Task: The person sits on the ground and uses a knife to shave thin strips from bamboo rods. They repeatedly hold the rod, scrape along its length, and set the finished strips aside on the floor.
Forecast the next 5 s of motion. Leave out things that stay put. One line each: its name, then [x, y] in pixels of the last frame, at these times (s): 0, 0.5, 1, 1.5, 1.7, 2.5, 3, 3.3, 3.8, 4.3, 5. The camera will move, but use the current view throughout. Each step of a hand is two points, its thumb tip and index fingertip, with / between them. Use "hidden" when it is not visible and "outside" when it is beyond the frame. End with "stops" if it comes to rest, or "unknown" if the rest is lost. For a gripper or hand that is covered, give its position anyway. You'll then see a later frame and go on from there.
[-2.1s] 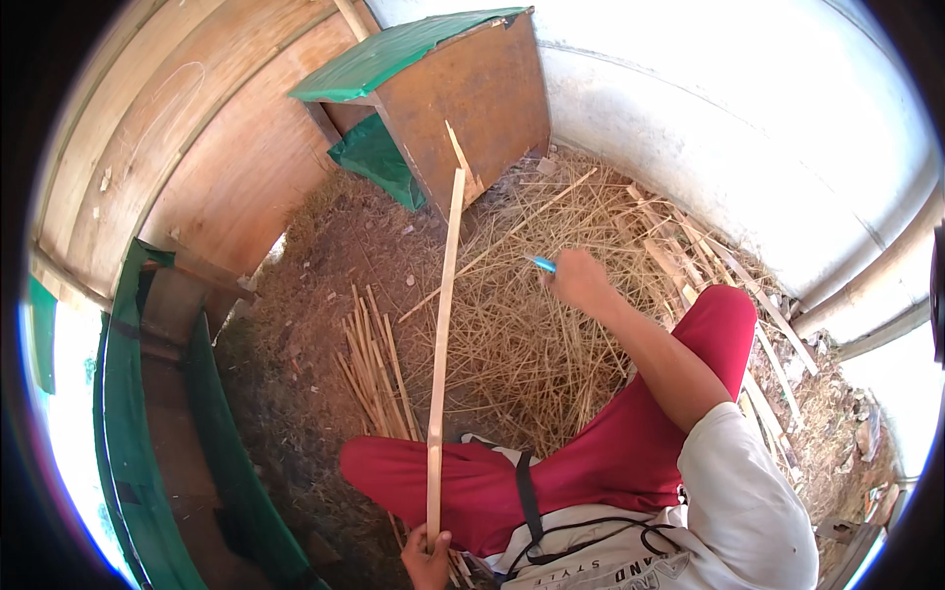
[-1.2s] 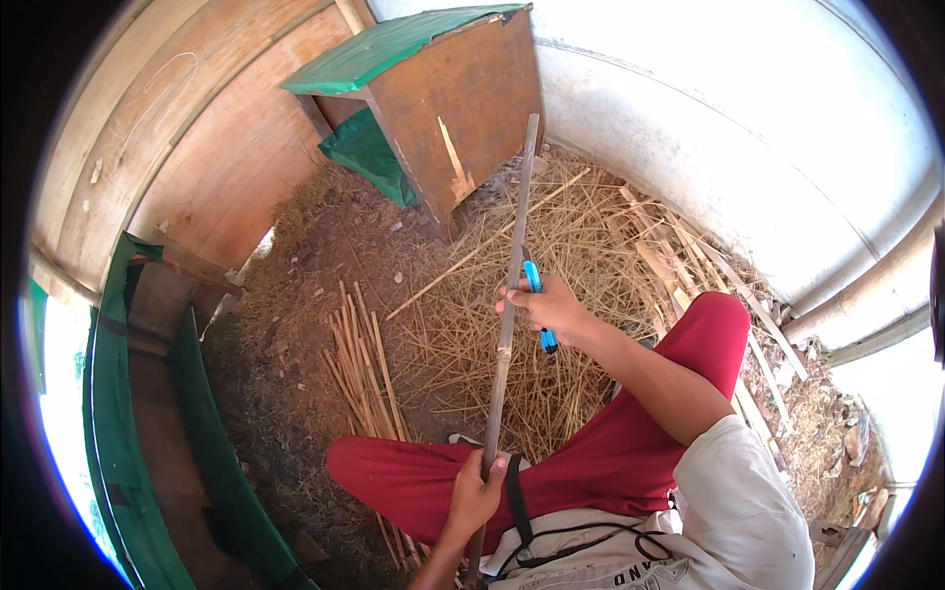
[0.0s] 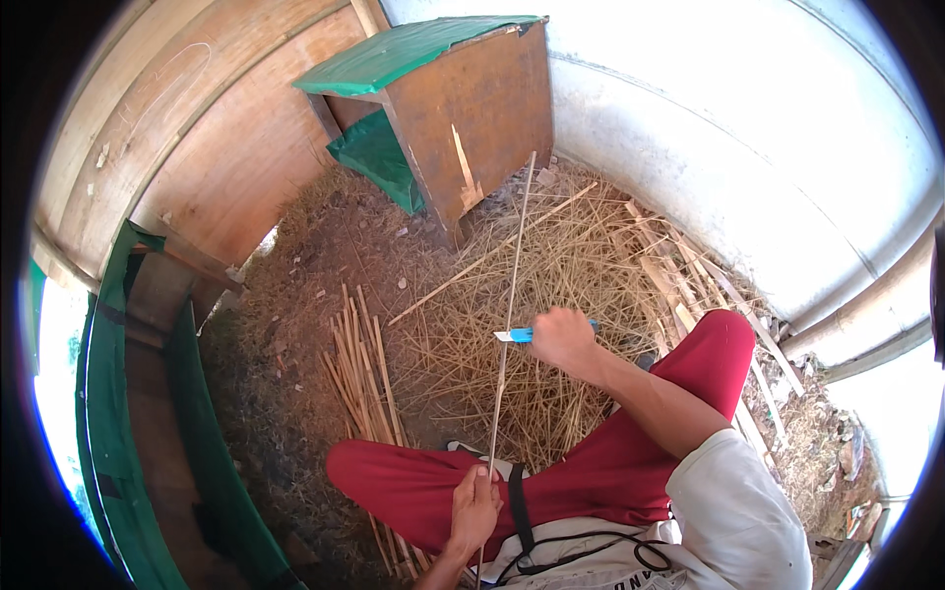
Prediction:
long flat bamboo strip: [501, 383] [502, 415] [499, 457] [436, 463] [434, 446] [407, 423] [442, 409] [470, 393] [480, 326] [473, 324] [484, 360]
blue utility knife: [536, 335] [545, 320] [577, 296] [591, 278] [556, 309] [540, 327] [549, 287] [539, 308] [571, 268] [579, 249] [564, 266]
left hand: [482, 468]/[497, 481] [478, 503]/[492, 516] [452, 563]/[459, 571] [427, 578]/[436, 583] [419, 568]/[431, 572] [412, 549]/[425, 555] [419, 514]/[437, 515] [428, 490]/[429, 486] [406, 403]/[391, 383] [392, 408]/[380, 388] [445, 425]/[457, 443]
right hand: [539, 336]/[548, 336] [545, 324]/[550, 327] [578, 297]/[581, 299] [586, 283]/[595, 289] [539, 323]/[561, 325] [531, 342]/[547, 346] [539, 293]/[530, 272] [541, 304]/[519, 293] [558, 291]/[559, 268] [558, 277]/[556, 236] [540, 277]/[542, 249]

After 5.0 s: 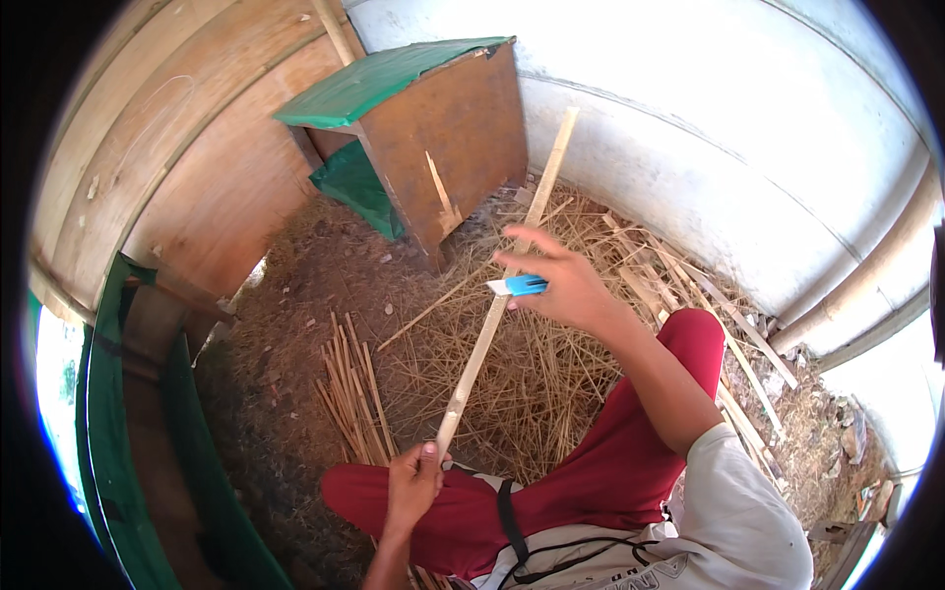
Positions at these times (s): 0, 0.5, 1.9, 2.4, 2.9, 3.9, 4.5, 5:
long flat bamboo strip: [467, 381] [489, 387] [474, 383] [481, 407] [481, 420] [486, 475] [460, 484] [456, 428]
blue utility knife: [534, 285] [521, 366] [513, 366] [518, 352] [519, 351] [554, 314] [574, 312] [507, 328]
left hand: [433, 445]/[446, 462] [481, 439]/[486, 461] [462, 431]/[477, 456] [469, 453]/[483, 477] [473, 460]/[484, 482] outside/[443, 589] outside [448, 511]/[460, 512]
right hand: [513, 297]/[512, 270] [522, 371]/[534, 369] [518, 372]/[525, 371] [520, 356]/[526, 356] [525, 347]/[531, 349] [554, 314]/[558, 317] [569, 314]/[575, 313] [496, 331]/[513, 335]

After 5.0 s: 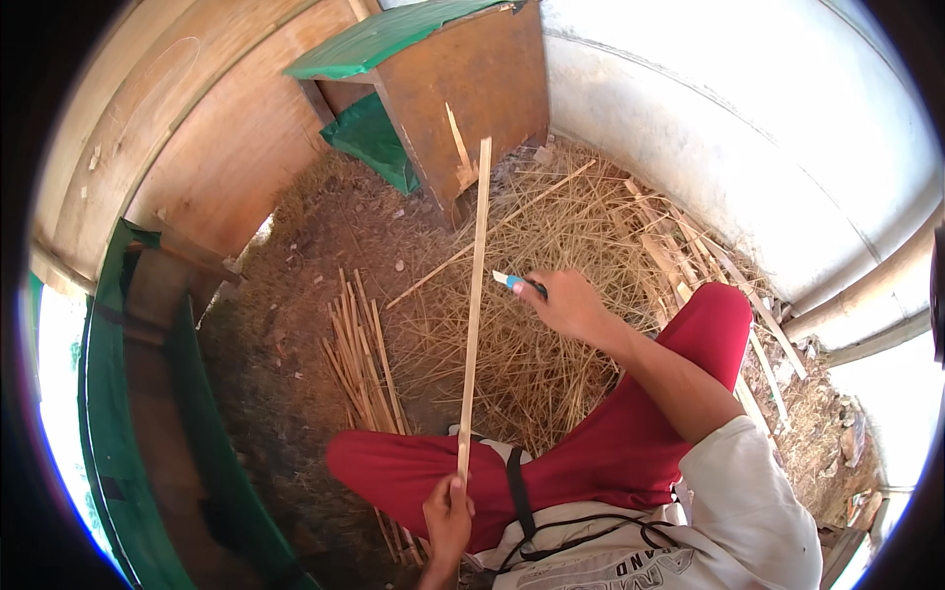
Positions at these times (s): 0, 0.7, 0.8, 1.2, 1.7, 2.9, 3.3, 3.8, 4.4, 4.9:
long flat bamboo strip: [468, 391] [489, 365] [491, 363] [510, 385] [496, 407] [472, 393] [495, 369] [493, 355] [492, 361] [487, 365]
blue utility knife: [529, 288] [522, 342] [522, 341] [547, 294] [548, 284] [536, 288] [538, 321] [528, 332] [525, 340] [517, 336]
left hand: [456, 480]/[468, 480] [481, 402]/[498, 398] [483, 403]/[501, 401] [491, 440]/[511, 446] [466, 499]/[484, 505] [453, 477]/[472, 478] [464, 424]/[505, 430] [483, 404]/[501, 406] [486, 397]/[501, 403] [480, 410]/[497, 420]
right hand: [517, 290]/[533, 295] [510, 350]/[516, 335] [511, 349]/[518, 338] [535, 303]/[552, 307] [539, 287]/[557, 294] [531, 295]/[546, 295] [526, 327]/[546, 332] [521, 338]/[537, 339] [516, 348]/[523, 335] [508, 343]/[518, 332]

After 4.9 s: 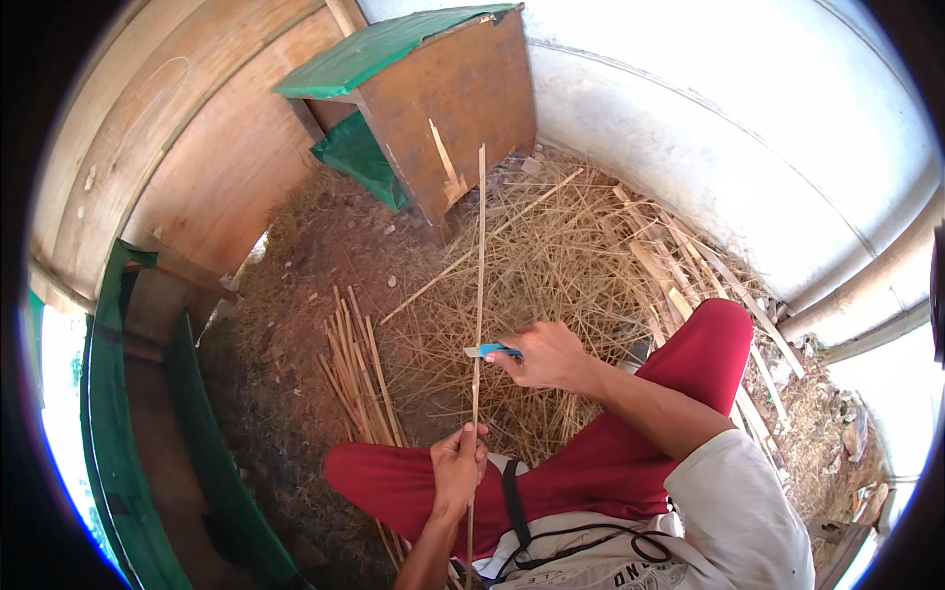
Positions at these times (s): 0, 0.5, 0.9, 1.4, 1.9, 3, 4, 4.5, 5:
long flat bamboo strip: [475, 381] [471, 391] [471, 390] [469, 390] [473, 397] [488, 399] [496, 424] [491, 436] [502, 457]
blue utility knife: [503, 351] [499, 356] [498, 355] [496, 354] [505, 356] [520, 349] [539, 297] [552, 287] [586, 266]
left hand: [470, 425]/[487, 434] [463, 432]/[480, 443] [464, 432]/[482, 442] [465, 434]/[482, 444] [462, 453]/[480, 459] [475, 446]/[495, 455] [471, 488]/[488, 498] [462, 529]/[473, 536] [454, 565]/[461, 567]
right hand: [495, 359]/[505, 348] [489, 363]/[507, 360] [488, 362]/[503, 355] [491, 352]/[507, 352] [493, 362]/[507, 360] [508, 364]/[519, 358] [519, 310]/[539, 315] [543, 288]/[561, 295] [577, 269]/[595, 274]

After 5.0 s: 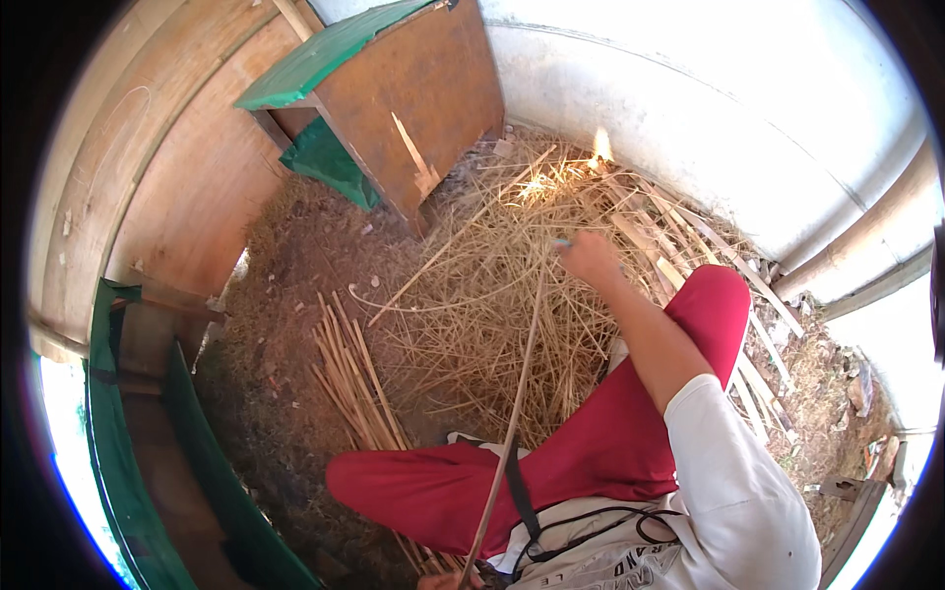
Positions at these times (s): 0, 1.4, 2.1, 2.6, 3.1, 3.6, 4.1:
long flat bamboo strip: [505, 450] [443, 429] [480, 405] [488, 379] [495, 377] [499, 379] [470, 363]
blue utility knife: [569, 245] [547, 241] [543, 245] [580, 218] [573, 217] [561, 198] [501, 333]
left hand: [471, 565]/[479, 566] [454, 533]/[455, 530] [479, 529]/[480, 522] [473, 462]/[450, 457] [487, 459]/[476, 454] [490, 451]/[499, 454] [474, 398]/[488, 418]
right hand: [559, 249]/[578, 252] [510, 261]/[551, 243] [513, 245]/[522, 264] [547, 193]/[549, 207] [543, 182]/[543, 205] [525, 196]/[544, 216] [497, 346]/[516, 335]

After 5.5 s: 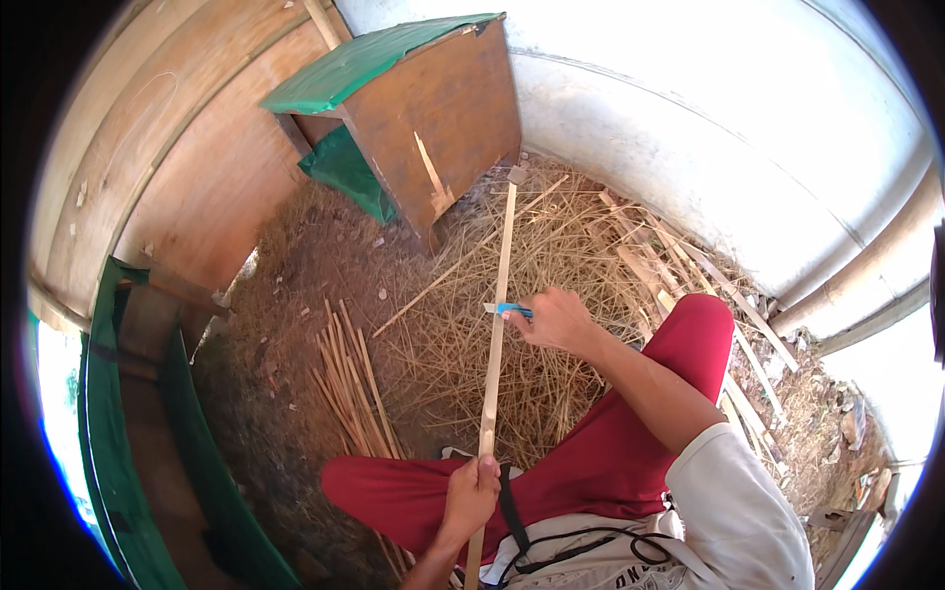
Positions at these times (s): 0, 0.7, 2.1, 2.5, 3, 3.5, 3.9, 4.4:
long flat bamboo strip: [490, 401] [481, 440] [485, 450] [446, 449] [445, 431] [473, 412] [487, 408] [492, 387]
blue utility knife: [521, 311] [531, 291] [552, 269] [547, 260] [537, 245] [529, 291] [528, 289] [541, 269]
left hand: [485, 455]/[494, 477] [469, 511]/[477, 530] [457, 555]/[461, 567] [443, 565]/[437, 570] [439, 515]/[448, 534] [468, 481]/[477, 501] [479, 474]/[490, 493] [481, 451]/[494, 464]
right hand: [506, 321]/[525, 322] [521, 294]/[544, 302] [546, 268]/[568, 279] [589, 271]/[596, 269] [524, 255]/[555, 272] [502, 292]/[511, 308] [501, 296]/[506, 302] [511, 273]/[514, 279]

